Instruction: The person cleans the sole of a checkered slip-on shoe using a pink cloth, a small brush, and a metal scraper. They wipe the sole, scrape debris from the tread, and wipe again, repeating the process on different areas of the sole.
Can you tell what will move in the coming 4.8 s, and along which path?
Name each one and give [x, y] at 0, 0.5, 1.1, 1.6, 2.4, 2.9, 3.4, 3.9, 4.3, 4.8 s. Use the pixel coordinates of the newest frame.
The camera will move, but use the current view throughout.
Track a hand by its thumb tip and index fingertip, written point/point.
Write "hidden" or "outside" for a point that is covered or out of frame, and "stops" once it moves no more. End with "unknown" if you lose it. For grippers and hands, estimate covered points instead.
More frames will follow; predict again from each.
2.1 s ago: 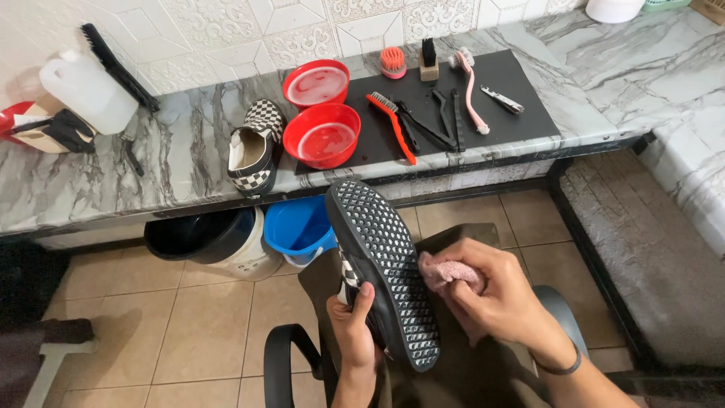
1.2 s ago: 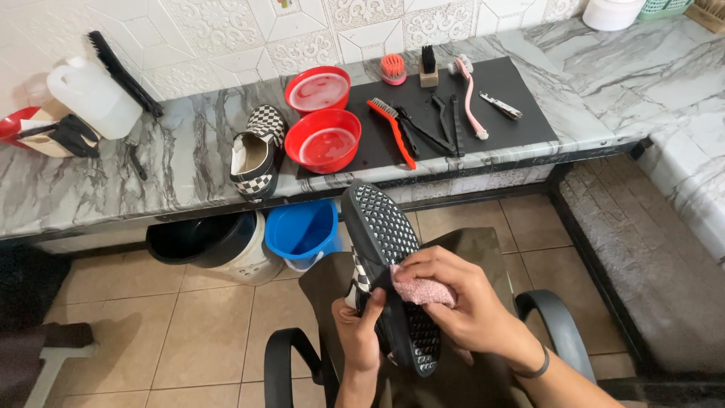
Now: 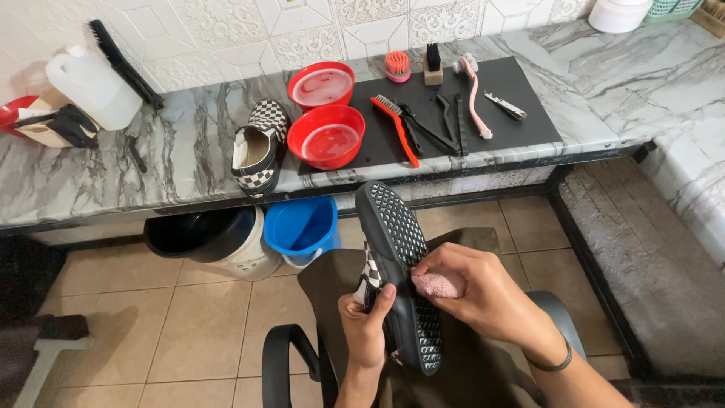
checkered slip-on shoe: [398, 275] [400, 277] [401, 279] [401, 281] [396, 278] [392, 279] [380, 274] [376, 270] [379, 269] [384, 269]
pink cloth: [438, 283] [436, 281] [434, 285] [426, 291] [428, 282] [464, 272] [446, 285] [428, 297] [422, 299] [431, 300]
left hand: [394, 286]/[368, 318] [395, 284]/[369, 318] [394, 284]/[367, 316] [391, 280]/[369, 312] [391, 282]/[367, 316] [383, 285]/[352, 320] [366, 285]/[354, 314] [375, 284]/[361, 321] [380, 280]/[368, 315] [389, 282]/[384, 313]
right hand: [421, 290]/[419, 280] [422, 282]/[417, 277] [419, 283]/[416, 270] [414, 288]/[410, 279] [414, 274]/[413, 267] [448, 266]/[445, 261] [424, 287]/[418, 272] [413, 293]/[411, 288] [413, 294]/[413, 291] [423, 299]/[420, 295]

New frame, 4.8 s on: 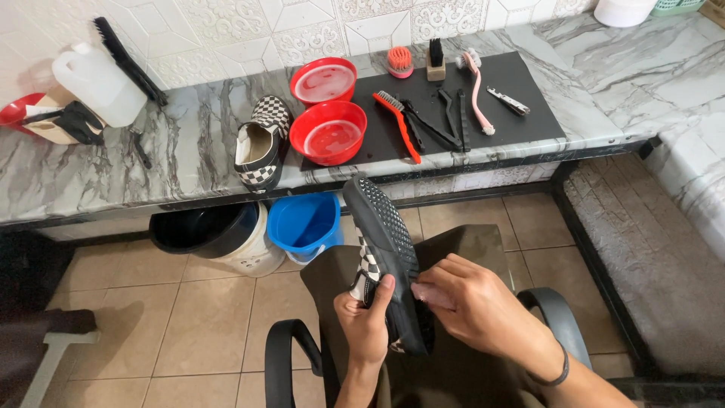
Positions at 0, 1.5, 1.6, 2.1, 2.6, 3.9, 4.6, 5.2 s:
checkered slip-on shoe: [385, 264] [391, 267] [390, 266] [393, 271] [360, 262] [294, 226] [340, 251] [344, 260]
pink cloth: [432, 295] [431, 294] [426, 294] [454, 282] [453, 285] [408, 282] [442, 292] [431, 316]
left hand: [390, 276]/[385, 307] [385, 275]/[380, 305] [386, 274]/[378, 307] [382, 278]/[373, 312] [348, 275]/[358, 281] [291, 247]/[293, 294] [331, 271]/[342, 284] [339, 279]/[346, 309]
right hand: [424, 293]/[420, 290] [417, 290]/[419, 282] [418, 291]/[420, 284] [432, 269]/[428, 263] [430, 277]/[426, 271] [431, 308]/[419, 321] [423, 294]/[419, 282] [409, 328]/[403, 318]

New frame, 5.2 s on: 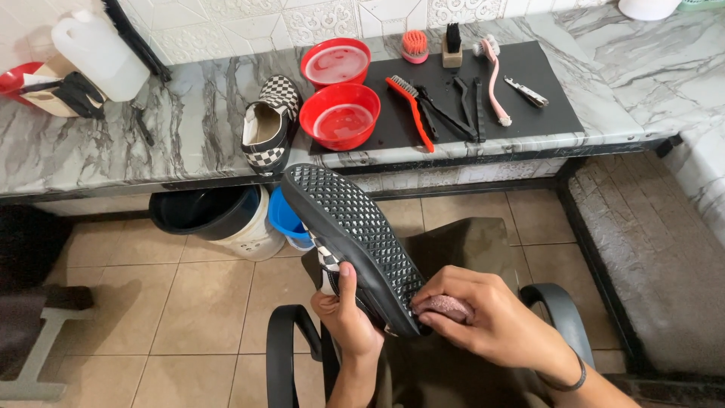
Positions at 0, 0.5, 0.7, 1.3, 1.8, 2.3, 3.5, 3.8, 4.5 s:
pink cloth: [444, 307] [442, 307] [437, 303] [431, 303] [470, 340] [450, 301] [453, 312] [458, 294] [458, 318]
left hand: [348, 266]/[353, 297] [355, 261]/[365, 269] [354, 260]/[361, 258] [358, 257]/[361, 295] [361, 265]/[362, 303] [350, 264]/[363, 279] [361, 272]/[367, 299] [351, 269]/[361, 296] [350, 255]/[357, 291]
right hand: [421, 318]/[415, 308] [429, 303]/[428, 313] [422, 299]/[421, 300] [437, 302]/[424, 302] [456, 309]/[463, 312] [435, 294]/[423, 292] [428, 321]/[425, 322] [435, 290]/[426, 286] [434, 295]/[423, 293]

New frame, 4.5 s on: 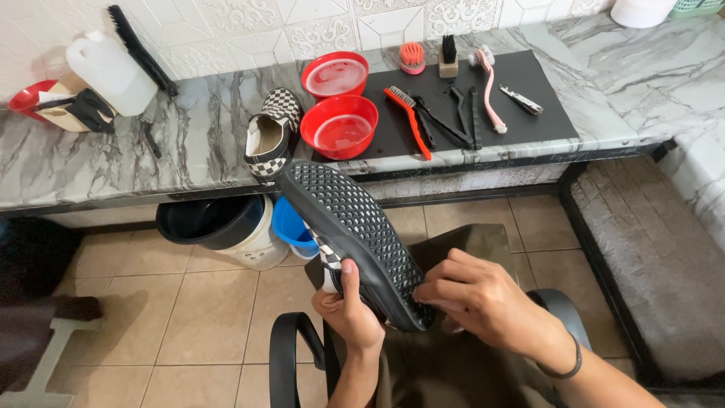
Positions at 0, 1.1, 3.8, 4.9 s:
checkered slip-on shoe: [353, 244] [321, 244] [333, 271] [407, 271]
pink cloth: [451, 321] [442, 302] [535, 85] [535, 85]
small black brush: [444, 124] hidden [413, 80] [508, 202]
left hand: [348, 262]/[356, 297] [314, 265]/[333, 278] [319, 295]/[315, 287] [381, 310]/[375, 277]
right hand: [429, 299]/[419, 298] [455, 246]/[438, 225] [432, 83]/[424, 76] [496, 205]/[504, 203]

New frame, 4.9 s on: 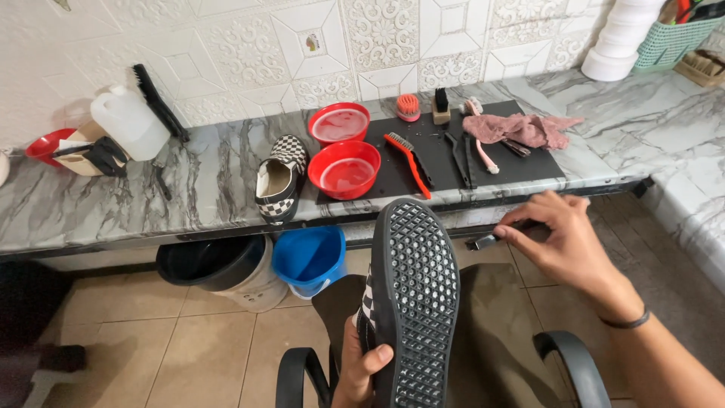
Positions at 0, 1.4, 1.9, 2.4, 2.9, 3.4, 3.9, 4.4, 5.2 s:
checkered slip-on shoe: [411, 304] [436, 316] [439, 319] [442, 321] [440, 321] [443, 323] [440, 319] [434, 321] [405, 313]
small black brush: [504, 233] [473, 251] [486, 231] [477, 243] [482, 254] [496, 235] [521, 193] [498, 224] [470, 201]
left hand: [387, 343]/[380, 311] [419, 344]/[421, 334] [423, 345]/[417, 342] [424, 346]/[425, 335] [422, 352]/[416, 350] [434, 356]/[419, 357] [422, 361]/[406, 326] [422, 357]/[407, 333] [401, 357]/[376, 330]
right hand: [494, 236]/[501, 235] [453, 270]/[472, 259] [458, 264]/[477, 251] [462, 259]/[478, 249] [479, 264]/[485, 254] [479, 246]/[491, 241] [498, 205]/[507, 199] [475, 225]/[484, 221] [448, 212]/[456, 210]

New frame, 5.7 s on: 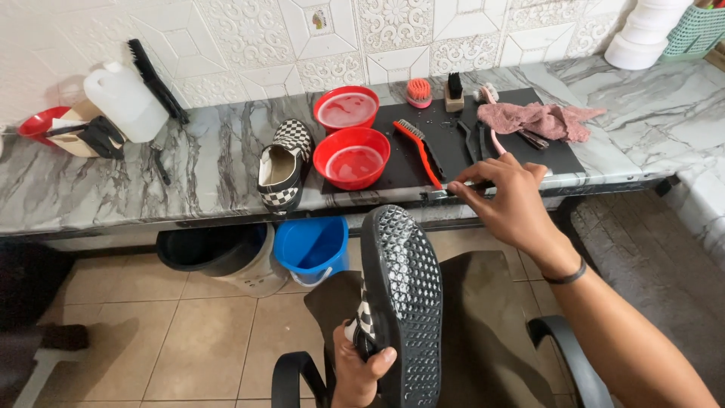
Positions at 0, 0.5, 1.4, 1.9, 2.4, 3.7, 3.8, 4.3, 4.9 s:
checkered slip-on shoe: [399, 306] [381, 296] [391, 302] [407, 307] [431, 313] [427, 319] stops
small black brush: [473, 187] [385, 107] [427, 184] [505, 246] [495, 248] [488, 260] [473, 287] [484, 273] [495, 270]
left hand: [390, 350]/[364, 328] [380, 350]/[380, 339] [388, 330]/[368, 338] [400, 336]/[382, 344] [418, 348]/[408, 348] [416, 335]/[403, 343] [416, 335]/[408, 340] [415, 336]/[403, 345] [410, 342]/[407, 342]
right hand: [450, 189]/[457, 190] [407, 114]/[385, 100] [439, 192]/[417, 185] [492, 242]/[494, 248] [482, 251]/[485, 252] [471, 272]/[477, 272] [463, 289]/[468, 289] [478, 276]/[480, 281] [492, 274]/[494, 274]

